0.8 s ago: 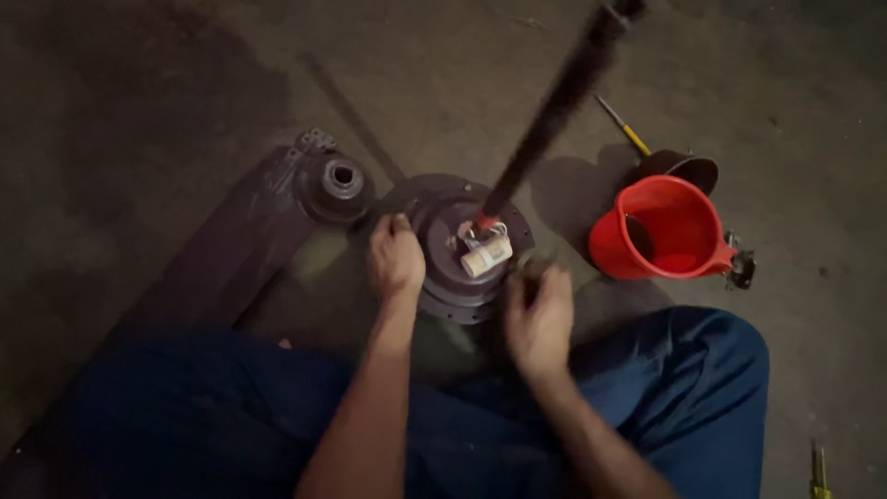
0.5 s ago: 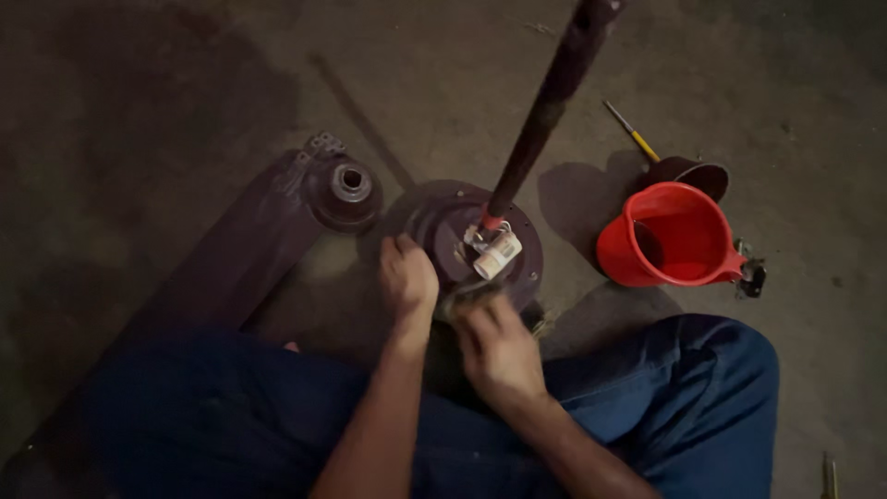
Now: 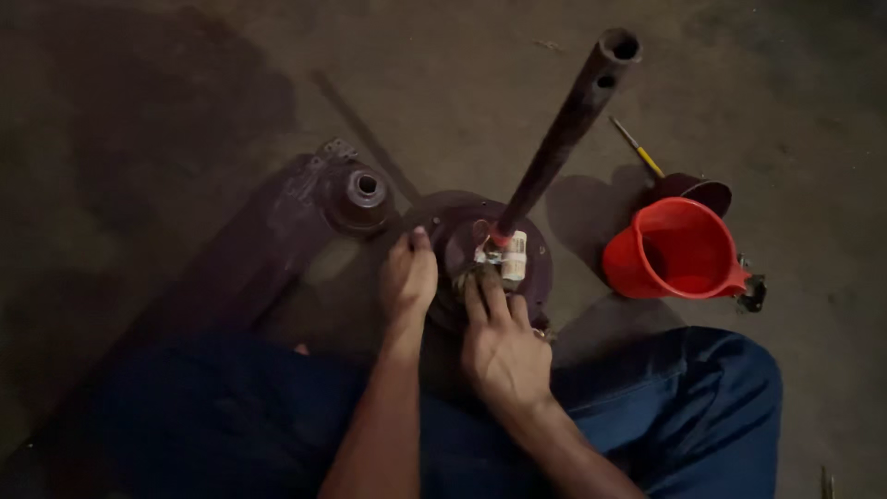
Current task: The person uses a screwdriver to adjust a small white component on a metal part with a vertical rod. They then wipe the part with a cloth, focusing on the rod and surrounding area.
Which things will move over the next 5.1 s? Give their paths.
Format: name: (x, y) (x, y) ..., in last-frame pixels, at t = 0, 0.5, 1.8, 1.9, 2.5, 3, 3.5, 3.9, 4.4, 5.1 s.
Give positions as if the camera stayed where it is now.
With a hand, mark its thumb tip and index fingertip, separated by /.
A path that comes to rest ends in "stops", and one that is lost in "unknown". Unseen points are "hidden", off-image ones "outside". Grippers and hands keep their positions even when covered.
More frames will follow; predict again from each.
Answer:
dark dirty cloth: (477, 280) (482, 232) (523, 291) (525, 289) (519, 276) (530, 269) (527, 263) (525, 259) (534, 270) (534, 264)
left hand: (417, 228)/(413, 235) (422, 231)/(423, 242) (465, 247)/(447, 239) (465, 246)/(447, 239) (468, 249)/(449, 248) (458, 240)/(442, 238) (461, 241)/(443, 243) (448, 238)/(433, 239) (476, 251)/(460, 258) (459, 240)/(442, 244)
right hand: (478, 318)/(472, 275) (455, 278)/(468, 227) (514, 247)/(530, 245) (512, 235)/(531, 234) (502, 226)/(523, 225) (513, 251)/(533, 250) (513, 246)/(532, 241) (509, 248)/(532, 249) (523, 226)/(547, 227) (523, 252)/(552, 255)

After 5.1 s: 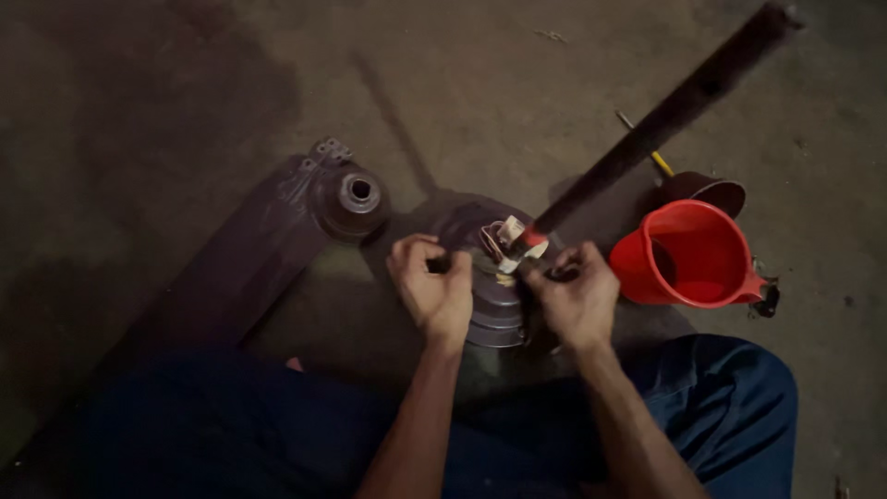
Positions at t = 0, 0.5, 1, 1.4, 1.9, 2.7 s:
dark dirty cloth: (541, 280) (544, 285) (516, 312) (519, 307) (540, 279) (530, 265)
left hand: (461, 255)/(444, 259) (460, 261)/(448, 270) (446, 274)/(441, 279) (460, 270)/(450, 276) (474, 245)/(453, 228) (476, 259)/(429, 216)
right hand: (528, 267)/(559, 271) (533, 265)/(549, 261) (524, 328)/(522, 303) (536, 319)/(543, 300) (532, 275)/(548, 263) (509, 235)/(532, 224)

